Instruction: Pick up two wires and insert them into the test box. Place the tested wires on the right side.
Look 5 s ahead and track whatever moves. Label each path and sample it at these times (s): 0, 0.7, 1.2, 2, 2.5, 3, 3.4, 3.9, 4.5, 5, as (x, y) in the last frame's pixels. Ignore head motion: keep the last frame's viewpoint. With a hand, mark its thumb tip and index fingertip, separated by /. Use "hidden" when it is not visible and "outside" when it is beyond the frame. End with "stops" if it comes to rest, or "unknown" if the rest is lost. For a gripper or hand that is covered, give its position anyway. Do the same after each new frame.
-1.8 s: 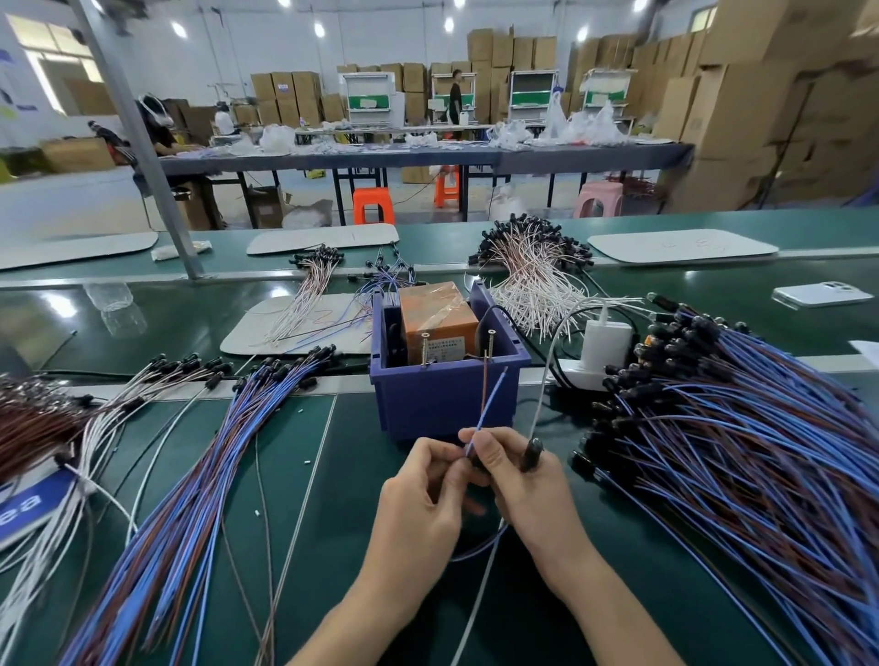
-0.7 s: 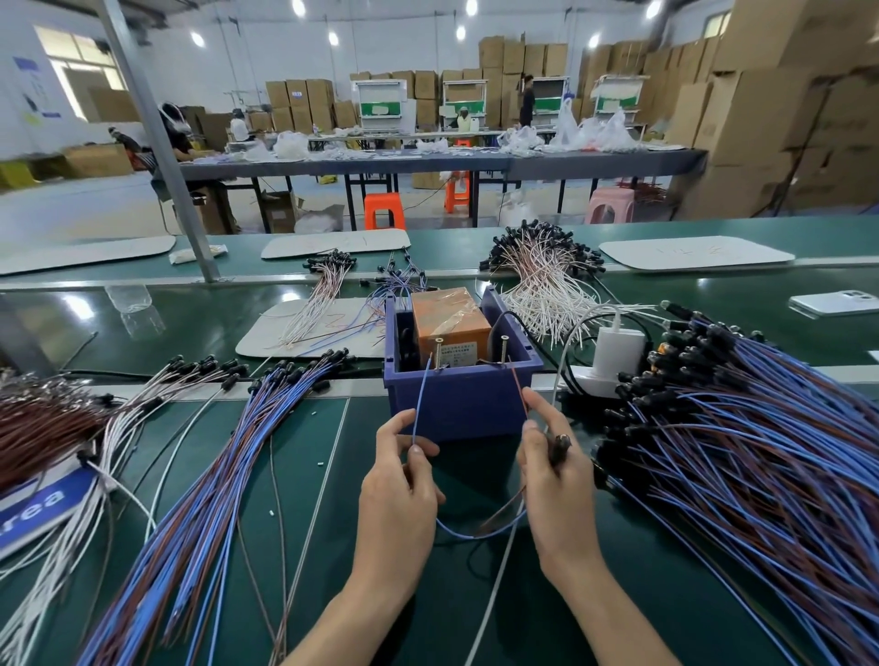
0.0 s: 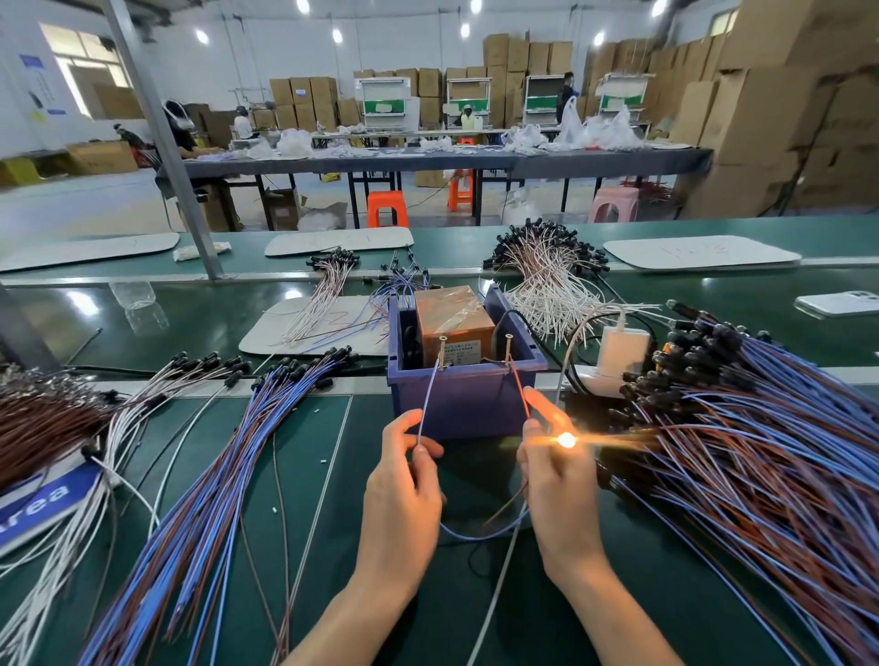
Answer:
blue and brown wire pair with black bulb socket: (486, 536) (487, 530) (489, 538) (784, 446) outside (837, 419) hidden hidden hidden hidden
left hand: (420, 448)/(428, 416) (403, 441)/(403, 406) (381, 458)/(356, 411) (726, 476)/(718, 452) unknown
right hand: (529, 421)/(525, 430) (542, 424)/(528, 394) (579, 437)/(534, 437) outside outside (767, 297)/(740, 296) (630, 324)/(600, 336) (443, 443)/(442, 445) (451, 434)/(453, 446) (458, 432)/(454, 444)

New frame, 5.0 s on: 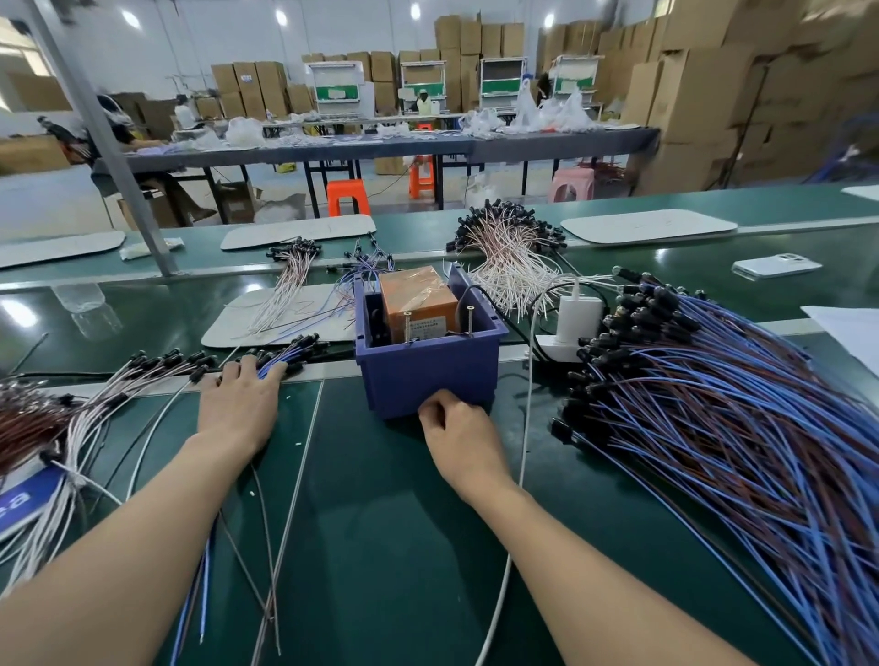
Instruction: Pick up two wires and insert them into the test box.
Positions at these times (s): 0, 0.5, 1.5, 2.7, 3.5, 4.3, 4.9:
blue and brown wire pair with black bulb socket: hidden (245, 404) (314, 202) (428, 476) (441, 494) stops
left hand: (260, 391)/(278, 353) (275, 381)/(284, 361) (340, 152)/(361, 118) (372, 369)/(400, 356) (366, 409)/(379, 406) (360, 402)/(371, 414) (361, 399)/(373, 414)
right hand: (427, 404)/(424, 417) (429, 401)/(427, 413) (445, 387)/(419, 397) (494, 377)/(465, 386) (479, 383)/(456, 384) (489, 394)/(469, 372) (484, 393)/(466, 373)

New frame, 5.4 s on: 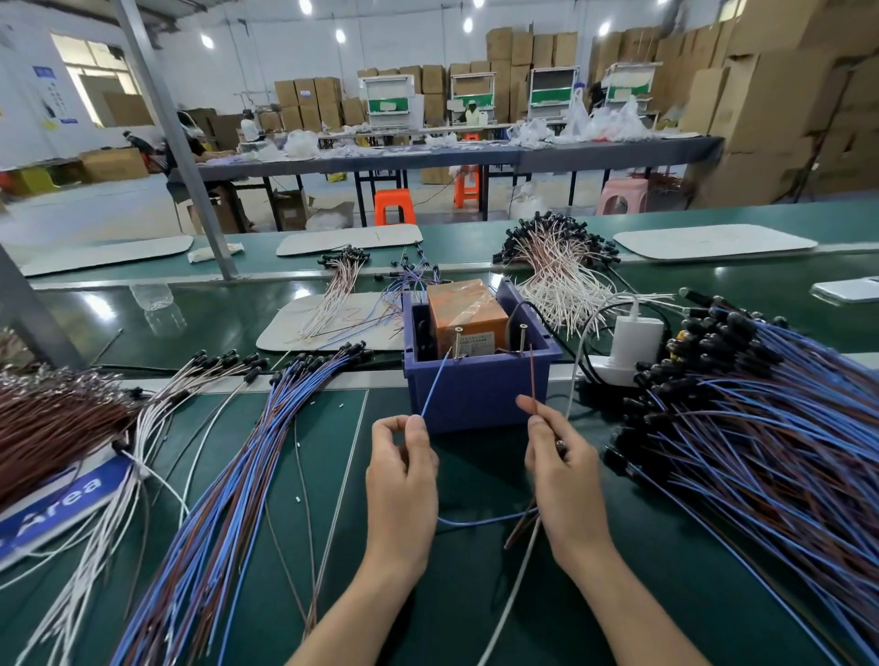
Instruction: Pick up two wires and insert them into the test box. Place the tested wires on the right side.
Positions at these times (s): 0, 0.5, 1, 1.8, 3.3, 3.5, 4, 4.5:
blue and brown wire pair with black bulb socket: (489, 520) (489, 522) (491, 522) (489, 520) (866, 106) (834, 217) (826, 333) hidden
left hand: (415, 415)/(427, 429) (418, 416)/(426, 432) (418, 415)/(427, 431) (384, 422)/(396, 426) (835, 69)/(869, 94) (751, 165)/(780, 177) (739, 272)/(726, 333) (528, 372)/(509, 422)
right hand: (537, 414)/(517, 395) (537, 414)/(516, 397) (531, 416)/(513, 398) (535, 416)/(516, 398) outside/(841, 120) outside/(863, 264) (863, 352)/(862, 332) (548, 385)/(526, 370)

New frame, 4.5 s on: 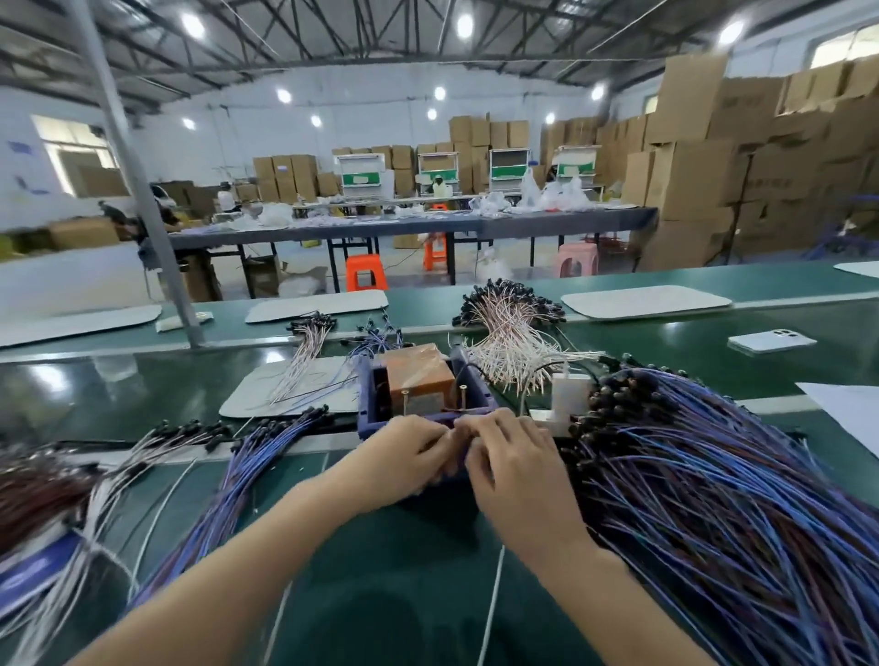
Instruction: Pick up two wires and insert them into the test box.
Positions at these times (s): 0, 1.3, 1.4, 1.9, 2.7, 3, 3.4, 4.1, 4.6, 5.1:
blue and brown wire pair with black bulb socket: hidden (206, 426) (248, 416) (442, 476) (424, 562) (436, 576) stops
left hand: (463, 428)/(447, 475) (216, 387)/(222, 398) (270, 377)/(270, 385) (412, 479)/(414, 472) (410, 494)/(433, 450) (421, 498)/(436, 482) (411, 499)/(422, 491) (373, 484)/(380, 493) (379, 481)/(386, 492) (381, 485)/(384, 493)
right hand: (476, 439)/(460, 426) (388, 485)/(366, 491) (384, 450)/(359, 455) (515, 382)/(495, 395) (431, 443)/(402, 445) (429, 471)/(413, 476) (420, 474)/(408, 477) (475, 458)/(462, 478) (476, 462)/(467, 482) (477, 464)/(468, 484)

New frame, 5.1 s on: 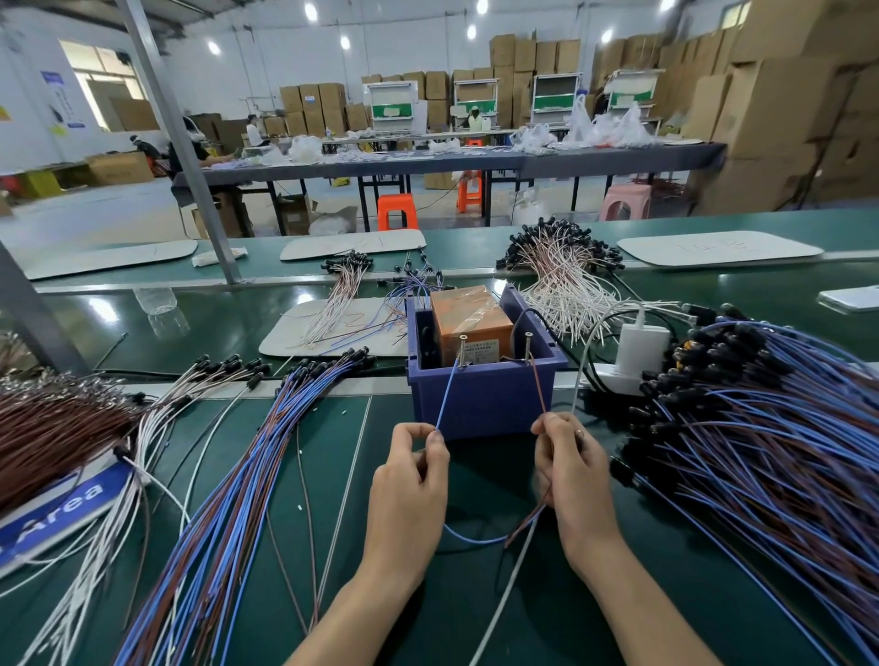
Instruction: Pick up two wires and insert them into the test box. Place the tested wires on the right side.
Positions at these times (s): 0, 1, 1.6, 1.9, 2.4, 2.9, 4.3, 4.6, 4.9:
blue and brown wire pair with black bulb socket: (497, 540) (497, 535) (584, 458) (725, 401) (793, 231) (878, 321) hidden hidden hidden
left hand: (439, 437)/(441, 446) (422, 431)/(434, 440) (555, 420)/(554, 395) (715, 305)/(748, 329) (759, 202)/(791, 211) (764, 262)/(776, 285) (355, 404)/(343, 428) (262, 395)/(260, 412) (262, 405)/(260, 427)
right hand: (542, 421)/(536, 442) (548, 418)/(530, 436) (635, 298)/(604, 311) (732, 45)/(684, 31) (833, 220)/(808, 258) outside (439, 429)/(424, 421) (441, 445)/(430, 443) (446, 442)/(438, 442)

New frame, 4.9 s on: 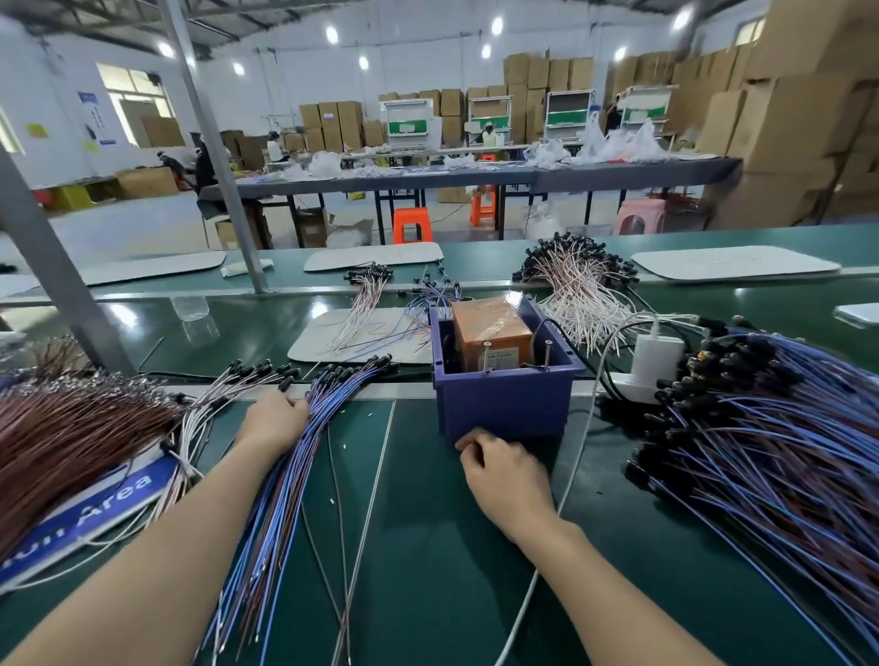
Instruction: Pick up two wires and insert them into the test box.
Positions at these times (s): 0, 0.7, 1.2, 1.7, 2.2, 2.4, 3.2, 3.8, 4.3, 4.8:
blue and brown wire pair with black bulb socket: (275, 460) (502, 413) (534, 463) (526, 518) (522, 516) (520, 504) (526, 519) stops
left hand: (294, 405)/(293, 426) (504, 421)/(498, 420) (430, 439)/(447, 414) (508, 452)/(522, 442) (491, 443)/(495, 442) (442, 431)/(450, 411) (452, 427)/(463, 427) stops
right hand: (468, 443)/(461, 443) (528, 324)/(498, 322) (573, 413)/(553, 395) (529, 416)/(492, 425) (519, 426)/(500, 438) (559, 415)/(531, 428) (570, 412)/(534, 436) (565, 412)/(528, 436) stops

